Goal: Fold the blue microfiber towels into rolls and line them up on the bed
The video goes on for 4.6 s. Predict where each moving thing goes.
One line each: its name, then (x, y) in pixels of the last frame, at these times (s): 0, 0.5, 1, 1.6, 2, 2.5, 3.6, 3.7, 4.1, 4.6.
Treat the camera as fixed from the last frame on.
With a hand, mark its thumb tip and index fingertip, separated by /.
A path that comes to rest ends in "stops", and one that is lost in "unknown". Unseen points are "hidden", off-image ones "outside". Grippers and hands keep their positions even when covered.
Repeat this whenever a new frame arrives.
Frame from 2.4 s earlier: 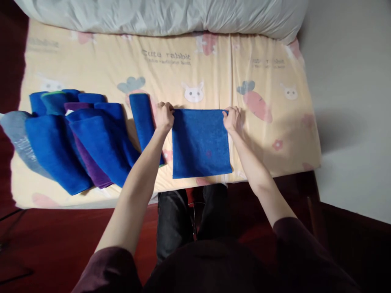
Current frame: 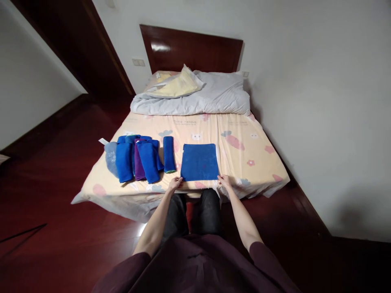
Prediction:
left hand: (184, 177)/(182, 180) (181, 181)/(182, 181) (181, 186)/(181, 182) (181, 178)/(180, 177) (179, 180)/(178, 181) (179, 180)/(178, 181) (178, 179)/(177, 180) (178, 178)/(177, 179) (184, 184)/(185, 178) (183, 184)/(187, 178)
right hand: (216, 176)/(219, 179) (217, 178)/(218, 180) (217, 186)/(216, 182) (215, 178)/(216, 176) (213, 176)/(216, 179) (213, 176)/(216, 179) (215, 177)/(216, 179) (215, 175)/(216, 178) (216, 181)/(214, 176) (212, 182)/(209, 176)

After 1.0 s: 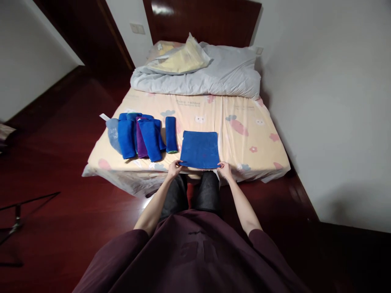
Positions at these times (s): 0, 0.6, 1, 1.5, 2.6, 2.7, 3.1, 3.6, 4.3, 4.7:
left hand: (182, 166)/(183, 162) (183, 158)/(182, 158) (181, 161)/(180, 162) (181, 160)/(180, 161) (180, 159)/(179, 161) (180, 159)/(179, 160) (186, 165)/(187, 159) (185, 165)/(189, 159) (182, 164)/(183, 163) (181, 159)/(181, 160)
right hand: (218, 168)/(217, 165) (217, 161)/(218, 159) (215, 159)/(218, 162) (215, 159)/(217, 162) (216, 160)/(217, 162) (217, 159)/(217, 161) (217, 163)/(216, 159) (213, 165)/(211, 159) (215, 162)/(214, 161) (215, 159)/(218, 163)

